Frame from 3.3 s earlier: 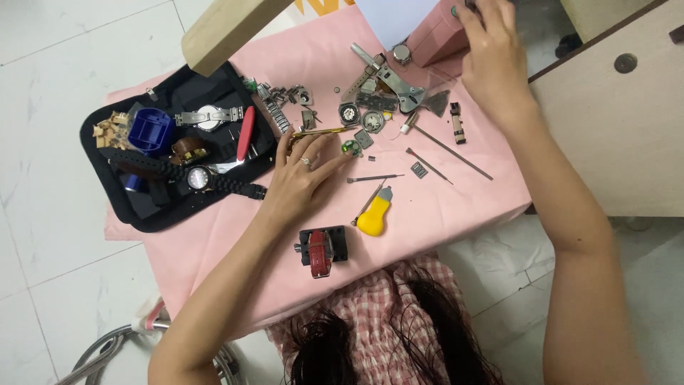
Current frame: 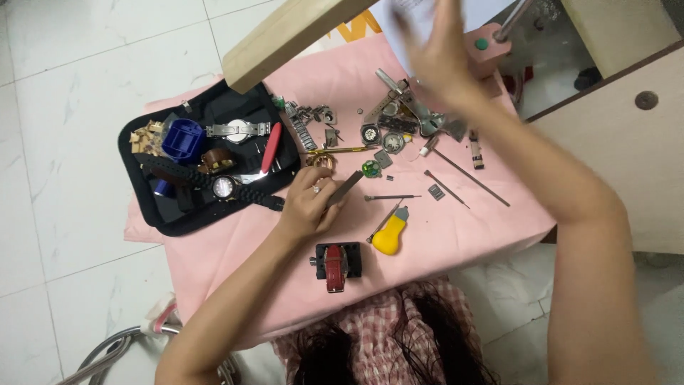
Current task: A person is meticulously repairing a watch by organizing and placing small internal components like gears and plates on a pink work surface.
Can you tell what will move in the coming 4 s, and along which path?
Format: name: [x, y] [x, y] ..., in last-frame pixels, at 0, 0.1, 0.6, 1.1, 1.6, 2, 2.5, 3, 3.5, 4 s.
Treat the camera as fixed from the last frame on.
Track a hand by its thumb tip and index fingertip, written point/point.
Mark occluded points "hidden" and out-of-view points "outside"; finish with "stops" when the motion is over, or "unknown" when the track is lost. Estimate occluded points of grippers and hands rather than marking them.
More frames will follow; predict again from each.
dark metal tweezers: [344, 188] [347, 189] [358, 200] [406, 120] [400, 126] [398, 129] stops
left hand: [339, 192]/[340, 184] [342, 195]/[342, 186] [356, 207]/[351, 199] [350, 187]/[350, 161] [351, 190]/[354, 165] [351, 190]/[353, 167] [351, 195]/[354, 173] outside outside outside

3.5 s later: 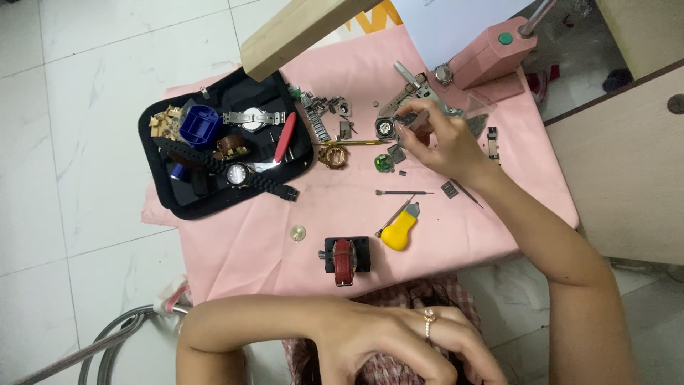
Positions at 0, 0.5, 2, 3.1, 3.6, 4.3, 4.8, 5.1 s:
left hand: outside outside [380, 382]/outside [386, 378]/outside [386, 379]/outside [386, 219]/[421, 228] [375, 138]/[378, 158] [376, 143]/[379, 158]

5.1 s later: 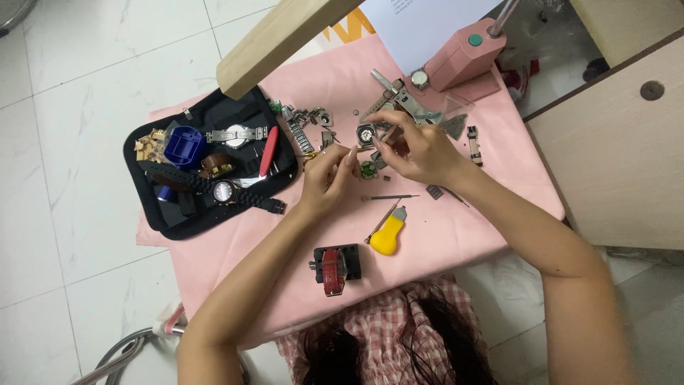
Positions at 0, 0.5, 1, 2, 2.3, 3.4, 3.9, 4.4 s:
left hand: [354, 153]/[358, 167] [352, 181]/[382, 190] outside [316, 384]/outside [312, 383]/outside outside outside [308, 383]/outside

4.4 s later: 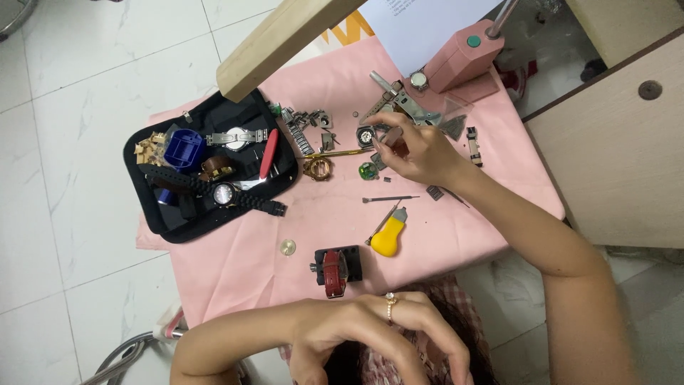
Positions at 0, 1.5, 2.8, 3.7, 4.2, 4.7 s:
left hand: [312, 382]/outside outside [292, 300]/[400, 309] [355, 142]/[361, 146] [360, 158]/[357, 158] [350, 151]/[354, 155]
right hand: [377, 148]/[373, 122] [377, 148]/[373, 121] [378, 146]/[371, 121] [383, 141]/[372, 119] stops

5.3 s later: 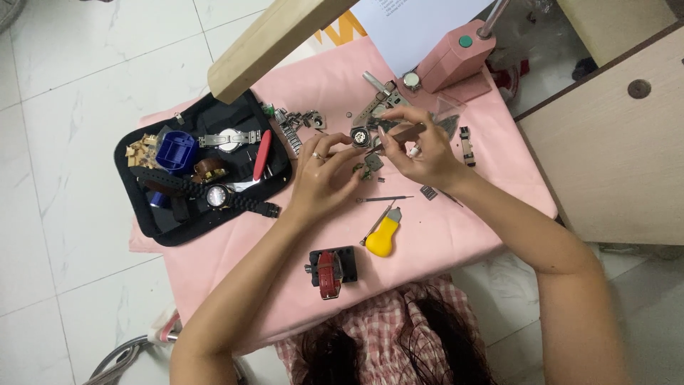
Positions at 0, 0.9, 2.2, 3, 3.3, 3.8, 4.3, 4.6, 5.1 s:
dark metal tweezers: [392, 138] [389, 149] [394, 149] [395, 148] [396, 148] [395, 149] [395, 147] [390, 143] [380, 151]
left hand: [361, 170]/[362, 151] [355, 160]/[355, 157] [356, 162]/[355, 158] [355, 161]/[354, 159] [355, 161]/[355, 158] [358, 164]/[357, 154] [361, 170]/[360, 166] [358, 168]/[356, 168] [357, 164]/[353, 165]
right hand: [384, 135]/[383, 115] [376, 144]/[380, 128] [378, 143]/[387, 131] [379, 144]/[387, 132] [378, 144]/[386, 132] [379, 143]/[387, 131] [377, 144]/[385, 128] [371, 141]/[390, 103] [354, 147]/[370, 139]

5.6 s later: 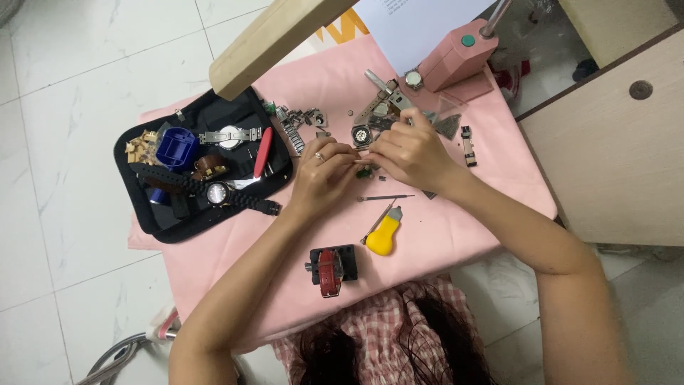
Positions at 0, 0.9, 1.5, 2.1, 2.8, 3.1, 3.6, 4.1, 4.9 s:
left hand: [360, 163]/[358, 161] [358, 161]/[354, 158] [354, 164]/[355, 145] [357, 180]/[352, 124] [358, 176]/[354, 134] stops
right hand: [362, 154]/[370, 151] [367, 147]/[375, 146] [370, 144]/[378, 142] [373, 149]/[381, 146] [377, 153]/[384, 151] stops

